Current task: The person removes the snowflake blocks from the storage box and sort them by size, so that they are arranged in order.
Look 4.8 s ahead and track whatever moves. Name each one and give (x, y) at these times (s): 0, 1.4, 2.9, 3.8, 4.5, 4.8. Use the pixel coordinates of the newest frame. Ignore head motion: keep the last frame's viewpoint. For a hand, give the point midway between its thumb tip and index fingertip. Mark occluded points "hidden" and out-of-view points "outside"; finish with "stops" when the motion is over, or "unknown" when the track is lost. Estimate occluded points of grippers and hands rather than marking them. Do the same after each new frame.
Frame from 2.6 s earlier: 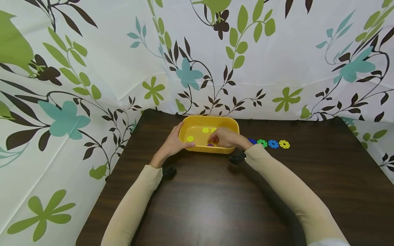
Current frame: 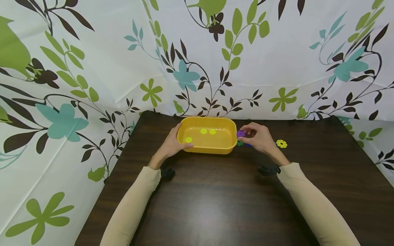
small purple snowflake block: (241, 135) (292, 142) hidden (291, 144) stops
right hand: (240, 136) (294, 142) (263, 127) (213, 131) (210, 135) (212, 136)

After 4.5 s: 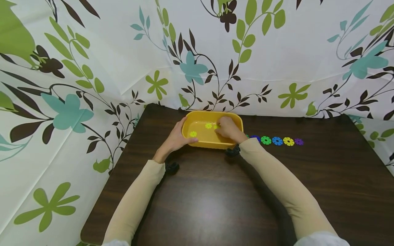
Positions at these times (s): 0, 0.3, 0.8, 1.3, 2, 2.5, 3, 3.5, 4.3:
small lime-yellow snowflake block: (217, 126) (217, 126) (218, 125) (224, 124) (250, 125) (275, 130) (299, 137) (310, 141) hidden
right hand: (216, 130) (217, 132) (219, 131) (222, 125) (248, 126) (275, 131) (300, 137) (312, 141) (304, 133)

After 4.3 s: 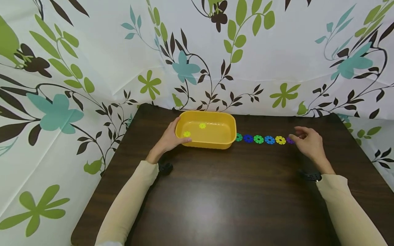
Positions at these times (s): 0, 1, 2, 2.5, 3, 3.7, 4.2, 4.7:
small lime-yellow snowflake block: (203, 126) (203, 126) (202, 127) (202, 127) (208, 127) (217, 127) (242, 127) (275, 132)
right hand: (295, 132) (214, 126) (200, 130) (200, 130) (204, 132) (215, 128) (240, 128) (276, 132)

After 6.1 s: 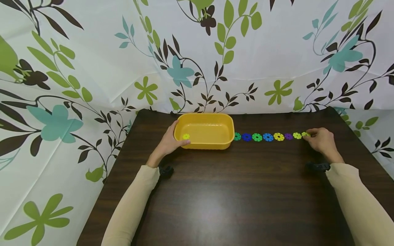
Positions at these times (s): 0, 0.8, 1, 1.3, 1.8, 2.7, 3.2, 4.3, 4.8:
small lime-yellow snowflake block: (186, 137) (186, 137) (186, 137) (186, 137) (186, 137) (188, 136) (189, 135) (238, 124) (273, 124)
right hand: (310, 134) (250, 119) (226, 124) (201, 130) (187, 139) (183, 140) (188, 138) (238, 125) (275, 124)

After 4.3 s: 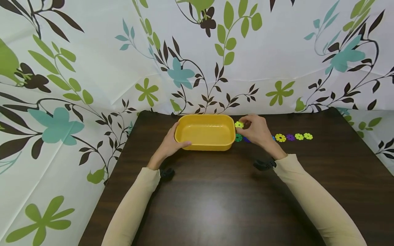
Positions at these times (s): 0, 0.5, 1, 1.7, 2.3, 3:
small lime-yellow snowflake block: (239, 125) (275, 125) (304, 128) (317, 135) stops
right hand: (238, 126) (276, 125) (306, 128) (323, 134) (322, 134) (329, 132)

